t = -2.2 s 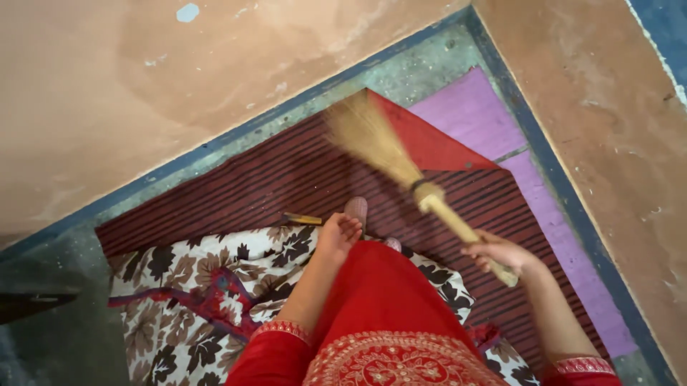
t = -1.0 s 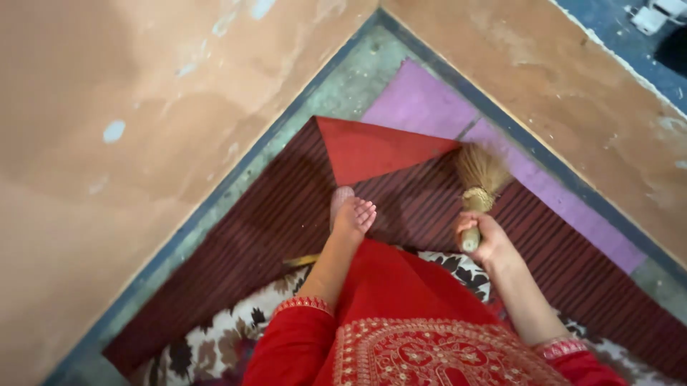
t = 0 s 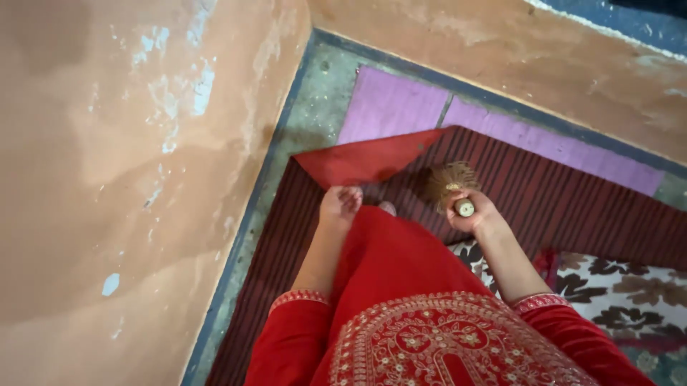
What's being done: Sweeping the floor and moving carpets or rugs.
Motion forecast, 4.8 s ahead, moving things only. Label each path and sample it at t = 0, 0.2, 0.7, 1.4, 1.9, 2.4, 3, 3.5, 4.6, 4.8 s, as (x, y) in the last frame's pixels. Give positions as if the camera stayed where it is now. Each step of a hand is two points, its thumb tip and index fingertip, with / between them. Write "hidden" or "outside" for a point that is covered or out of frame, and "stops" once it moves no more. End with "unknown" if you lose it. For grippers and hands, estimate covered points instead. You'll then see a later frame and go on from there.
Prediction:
straw hand broom: (456, 189) (457, 186) (458, 189) (472, 178) (546, 169) (471, 228) (483, 204) (652, 204) (495, 199) (529, 192)
left hand: (345, 186)/(348, 191) (334, 182)/(339, 185) (338, 170)/(343, 173) (363, 159)/(367, 162) (347, 179)/(351, 184) (362, 179)/(363, 184) (434, 182)/(434, 187) (600, 228)/(559, 242) (497, 141)/(501, 131) (498, 151)/(499, 139)
right hand: (456, 190)/(460, 191) (453, 182)/(457, 181) (450, 173)/(452, 172) (473, 179)/(477, 180) (507, 216)/(505, 222) (524, 314)/(527, 297) (464, 264)/(468, 264) (593, 239)/(584, 242) (534, 126)/(534, 122) (532, 127)/(528, 129)

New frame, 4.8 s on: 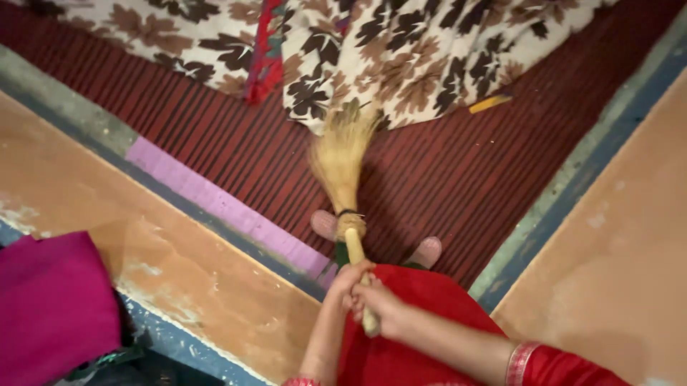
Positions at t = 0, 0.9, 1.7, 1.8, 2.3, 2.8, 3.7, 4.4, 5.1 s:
straw hand broom: (348, 212) (431, 140) (486, 88) (487, 90) (482, 86) (476, 88) (500, 25) outside outside
long yellow and blue comb: (491, 103) (491, 103) (491, 103) (491, 103) (487, 119) (526, 81) outside outside outside
left hand: (372, 264)/(369, 277) (462, 120)/(474, 115) (518, 82)/(520, 82) (518, 83)/(520, 84) (507, 80)/(511, 82) (498, 77)/(503, 80) (508, 4)/(512, 2) outside outside
right hand: (351, 291)/(355, 289) (600, 108)/(593, 91) (514, 101)/(508, 95) (511, 99)/(505, 94) (507, 125)/(506, 122) (490, 126)/(490, 124) outside outside outside

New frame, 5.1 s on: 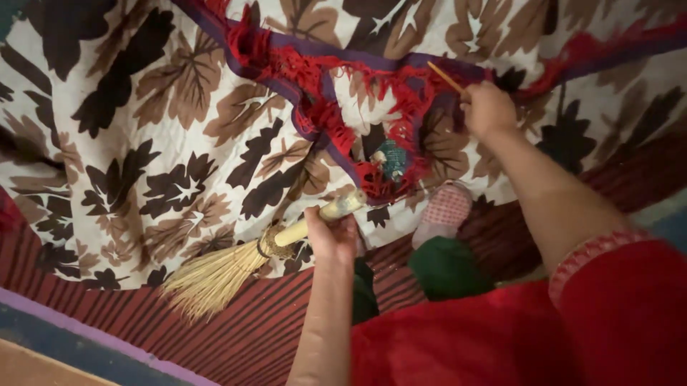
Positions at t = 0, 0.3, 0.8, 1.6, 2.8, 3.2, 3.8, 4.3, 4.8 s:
straw hand broom: (264, 248) (248, 262) (214, 315) (380, 277) (378, 262) stops
long yellow and blue comb: (453, 83) (519, 116) hidden hidden hidden hidden hidden hidden hidden
left hand: (316, 205)/(327, 199) (293, 234)/(309, 223) outside outside unknown
right hand: (465, 106)/(466, 99) (489, 113)/(495, 119) unknown

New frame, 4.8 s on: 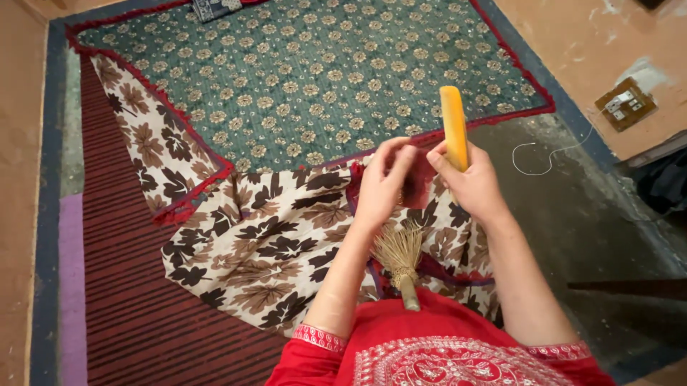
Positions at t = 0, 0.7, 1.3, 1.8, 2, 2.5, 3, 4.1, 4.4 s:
long yellow and blue comb: (457, 145) (450, 151) (436, 161) (441, 160) (440, 160) (430, 159) (415, 164) (408, 175) (442, 152)
small red fine-tooth comb: (419, 180) (416, 174) (402, 169) (408, 170) (405, 169) (401, 167) (388, 163) (387, 186) (406, 172)
left hand: (405, 150)/(410, 152) (395, 153)/(402, 161) (375, 155)/(383, 161) (399, 165)/(389, 150) (388, 163)/(381, 158) (382, 164)/(379, 163) (391, 167)/(389, 169) (355, 168)/(362, 181) (360, 167)/(367, 185)
right hand: (432, 153)/(437, 156) (431, 158)/(433, 161) (414, 178)/(416, 170) (423, 171)/(423, 170) (421, 171)/(423, 170) (415, 168)/(421, 166) (406, 168)/(413, 165) (403, 186)/(410, 178) (422, 164)/(429, 167)

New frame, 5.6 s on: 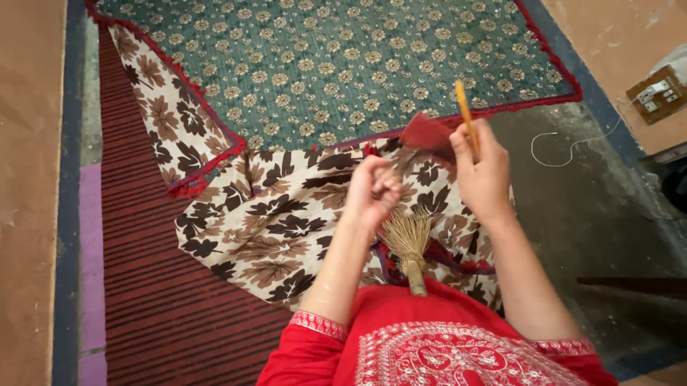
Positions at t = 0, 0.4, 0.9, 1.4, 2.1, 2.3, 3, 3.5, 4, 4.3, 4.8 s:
long yellow and blue comb: (468, 127) (457, 139) (478, 138) (494, 143) (569, 140) (496, 154) (488, 143) (459, 150) (471, 154) (491, 157) (505, 159)
small red fine-tooth comb: (429, 136) (420, 152) (448, 169) (464, 161) (459, 203) (456, 201) (448, 139) (435, 157) (443, 148) (456, 151) (469, 158)
dark clump of hair: hidden hidden hidden hidden hidden hidden (422, 125) (402, 125) (419, 127) (435, 130) (441, 136)
left hand: (384, 158)/(370, 179) (423, 149)/(432, 145) (437, 167)/(439, 183) (448, 176)/(439, 195) (451, 201)/(441, 217) (449, 189)/(448, 205) (389, 163)/(372, 155) (411, 146)/(405, 153) (397, 144)/(402, 152) (416, 145)/(417, 154) (437, 154)/(436, 147)
right hand: (449, 137)/(457, 141) (443, 147)/(452, 150) (457, 144)/(459, 148) (473, 140)/(474, 144) (544, 127)/(541, 137) (496, 135)/(476, 155) (457, 140)/(466, 138) (430, 156)/(435, 149) (449, 154)/(459, 160) (463, 155)/(475, 155) (471, 160)/(484, 162)

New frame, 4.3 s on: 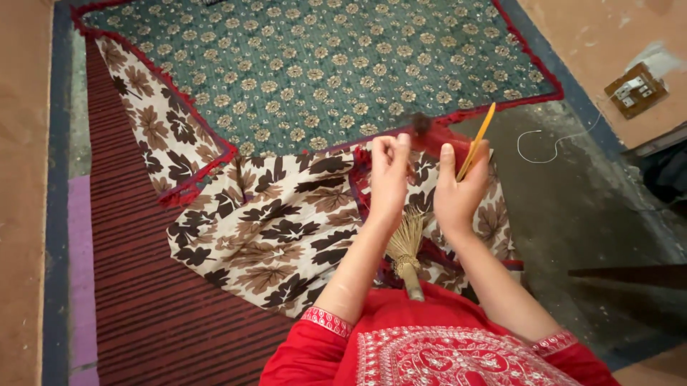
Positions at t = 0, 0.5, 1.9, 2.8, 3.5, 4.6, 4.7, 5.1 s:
long yellow and blue comb: (473, 148) (487, 149) (495, 160) (471, 132) (460, 142) (481, 149) (478, 145) (477, 141)
small red fine-tooth comb: (440, 144) (453, 151) (454, 144) (428, 141) (417, 146) (439, 157) (437, 159) (431, 153)
dark clump of hair: (420, 124) (425, 129) (432, 138) (396, 140) (356, 145) hidden hidden hidden
left hand: (402, 140)/(403, 148) (423, 147)/(422, 141) (422, 169)/(418, 168) (404, 139)/(383, 134) (342, 131)/(353, 135) (417, 167)/(407, 171) (410, 161)/(403, 166) (391, 156)/(395, 166)
right hand: (447, 147)/(458, 147) (455, 152)/(468, 153) (473, 144)/(481, 150) (437, 140)/(452, 141) (431, 144)/(446, 140) (453, 148)/(467, 151) (450, 149)/(462, 152) (447, 146)/(458, 148)

